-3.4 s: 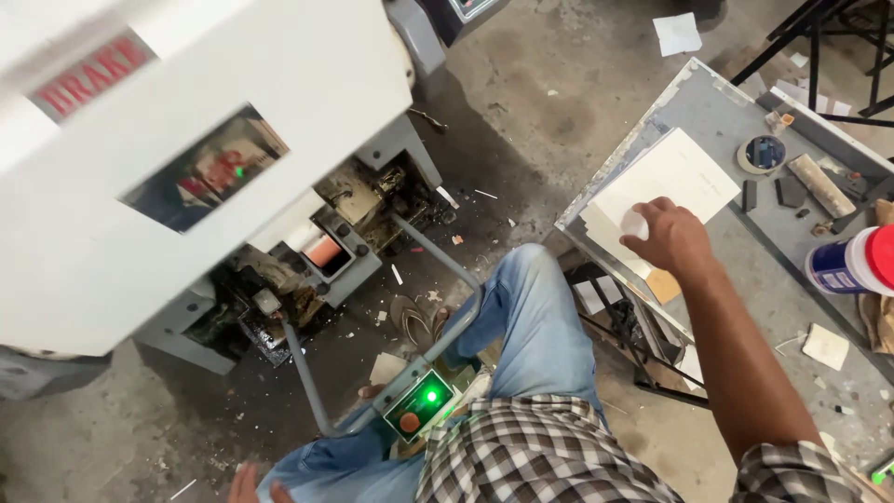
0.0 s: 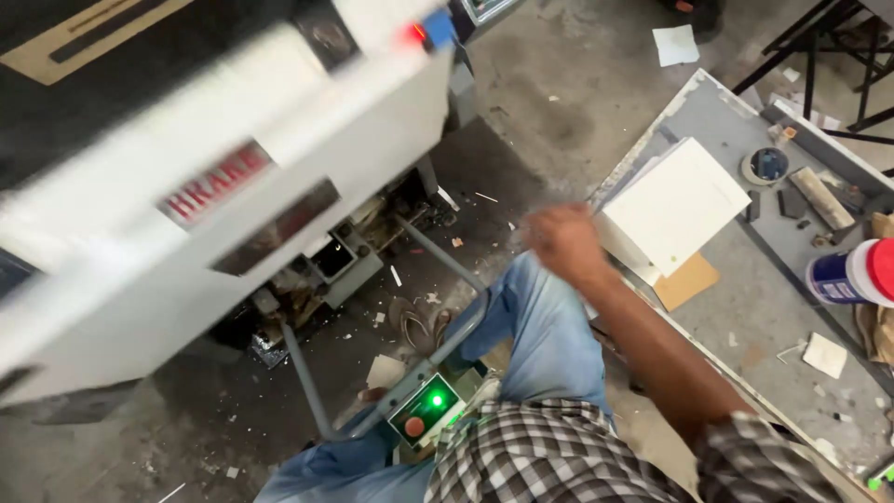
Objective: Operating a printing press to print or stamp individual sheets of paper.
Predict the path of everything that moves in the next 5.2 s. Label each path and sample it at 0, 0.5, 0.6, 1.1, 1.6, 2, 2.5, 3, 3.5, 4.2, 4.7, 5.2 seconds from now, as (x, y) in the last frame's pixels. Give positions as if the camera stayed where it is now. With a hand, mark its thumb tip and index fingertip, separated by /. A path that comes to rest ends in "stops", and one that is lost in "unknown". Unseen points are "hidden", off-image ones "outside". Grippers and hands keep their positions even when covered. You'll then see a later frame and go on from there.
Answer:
white paper sheet: hidden hidden hidden hidden (286, 232) (332, 270) outside outside outside hidden hidden hidden
white paper sheet: (676, 204) (672, 197) (672, 194) (671, 192) (686, 146) (451, 173) (338, 278) (327, 280) (331, 282) (286, 242) hidden hidden
white paper sheet: hidden hidden hidden hidden (664, 225) (664, 225) (664, 225) (664, 225) (664, 225) (664, 225) (681, 191) (674, 193)
right hand: (526, 240)/(529, 223) (628, 249)/(641, 215) (636, 246)/(645, 217) (652, 243)/(646, 223) (648, 191)/(649, 194) (513, 211)/(510, 206) (402, 294)/(377, 286) (395, 291)/(369, 284) (381, 315)/(367, 281) (326, 271)/(323, 232) (593, 240)/(610, 202) (636, 247)/(648, 211)

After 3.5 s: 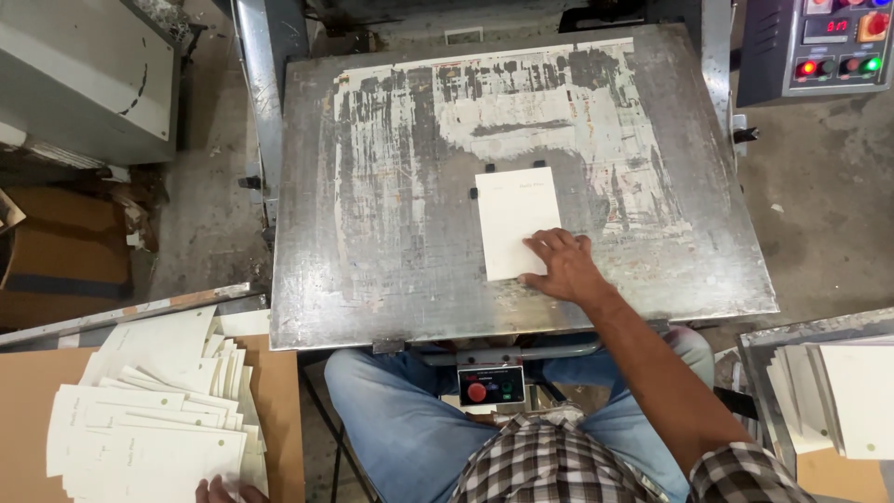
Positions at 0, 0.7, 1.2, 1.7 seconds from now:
white paper sheet: (520, 222) (527, 167) hidden hidden
white paper sheet: (862, 400) (862, 400) outside outside
left hand: (234, 481)/(216, 476) (351, 375)/(341, 358) (369, 360)/(360, 343) (372, 361)/(366, 346)
right hand: (525, 276)/(531, 241) (520, 210)/(535, 179) (774, 352)/(823, 330) (812, 390)/(850, 367)

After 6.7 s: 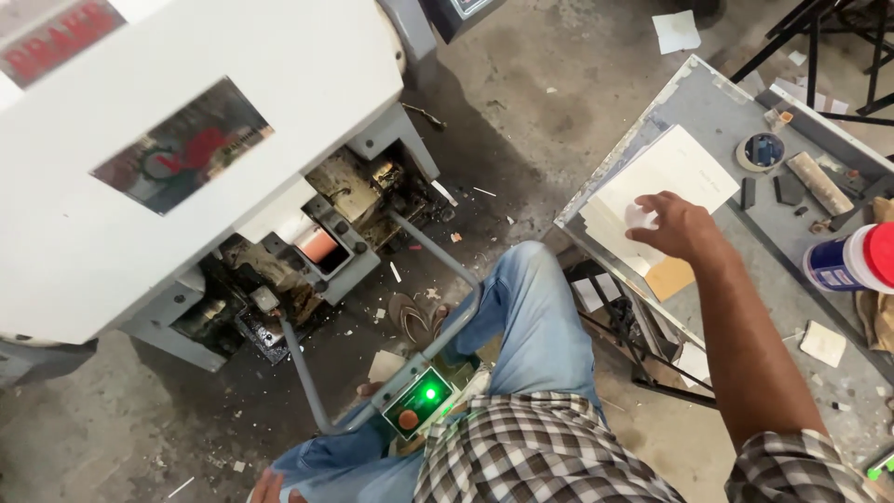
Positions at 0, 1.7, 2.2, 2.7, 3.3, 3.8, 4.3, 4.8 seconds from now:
white paper sheet: (672, 186) (351, 257) (329, 253) (333, 264) (259, 187) hidden hidden hidden
white paper sheet: hidden (673, 207) (673, 207) (673, 207) (673, 207) (670, 183) (676, 182) (681, 182)
left hand: (291, 479)/(277, 469) outside unknown
right hand: (629, 233)/(641, 203) (411, 283)/(386, 271) (388, 273)/(365, 265) (349, 286)/(346, 250) (367, 245)/(361, 223) (608, 236)/(632, 195) (637, 237)/(649, 202) (646, 234)/(653, 207)

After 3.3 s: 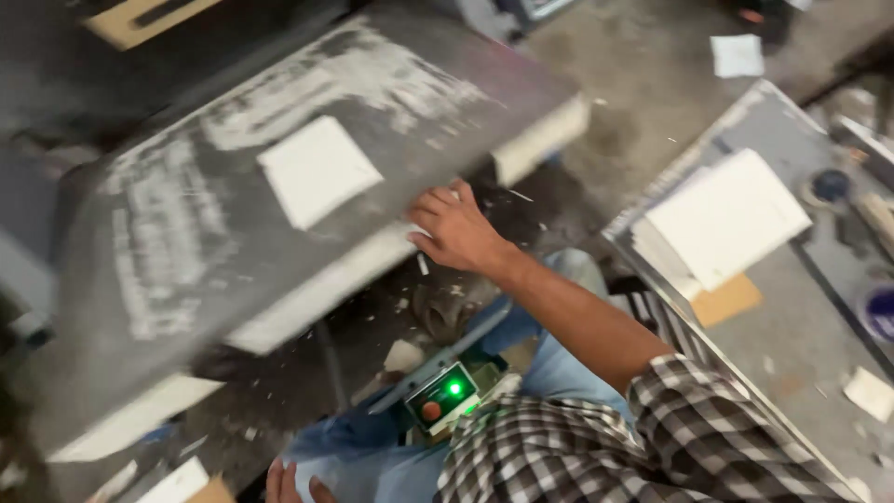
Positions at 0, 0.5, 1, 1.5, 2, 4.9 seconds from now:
white paper sheet: (320, 172) hidden hidden hidden (367, 245) hidden
white paper sheet: (728, 218) (711, 215) (716, 215) (720, 216) (762, 178) hidden
left hand: (308, 472)/(286, 464) (329, 450)/(316, 436) (335, 456)/(326, 437) (346, 397)/(343, 374) (414, 287)/(388, 259) unknown
right hand: (414, 240)/(410, 218) (646, 260)/(674, 222) (674, 264)/(689, 232) (683, 262)/(692, 237) (770, 226)/(757, 233) (628, 245)/(644, 218)

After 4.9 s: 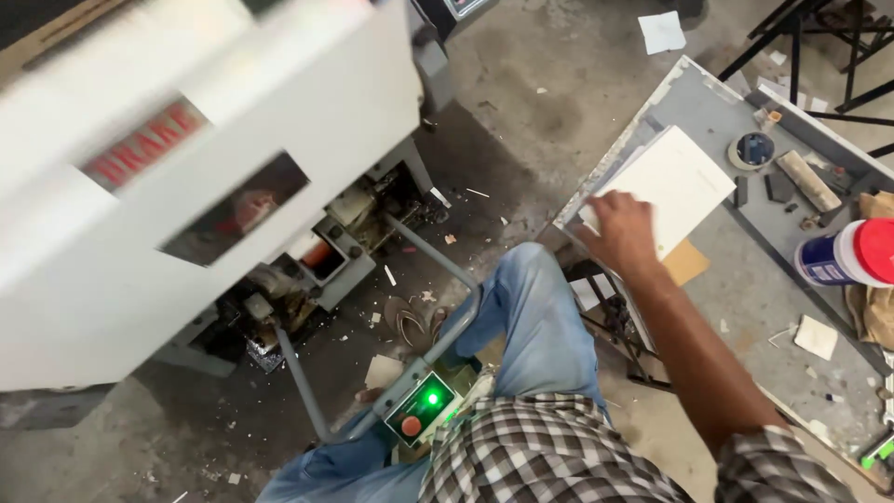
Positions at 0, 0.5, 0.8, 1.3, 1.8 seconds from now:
white paper sheet: (666, 189) (661, 186) (660, 189) (689, 192) (689, 139)
right hand: (575, 230)/(587, 201) (620, 240)/(634, 208) (626, 240)/(635, 206) (660, 244)/(660, 227) (709, 179)/(702, 184)

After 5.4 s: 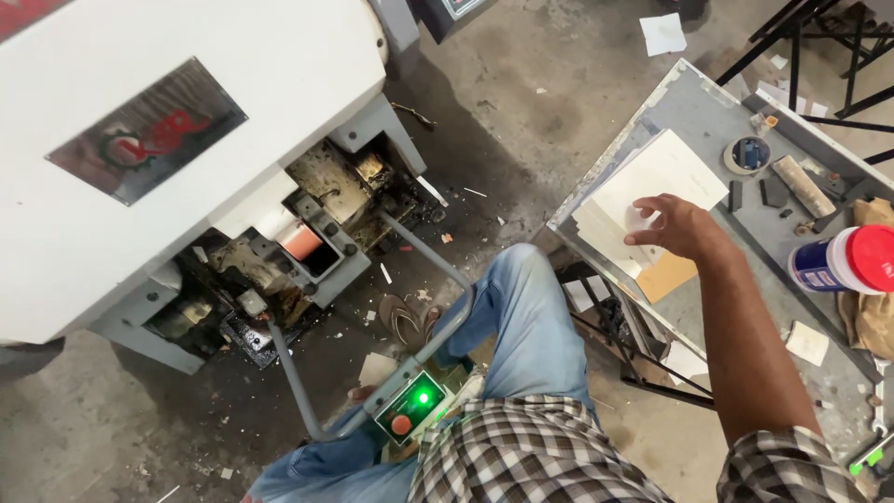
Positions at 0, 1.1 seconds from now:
white paper sheet: (661, 190) (682, 138)
left hand: (262, 480)/(251, 467) (346, 296)/(344, 279)
right hand: (628, 242)/(637, 207) (693, 175)/(689, 187)

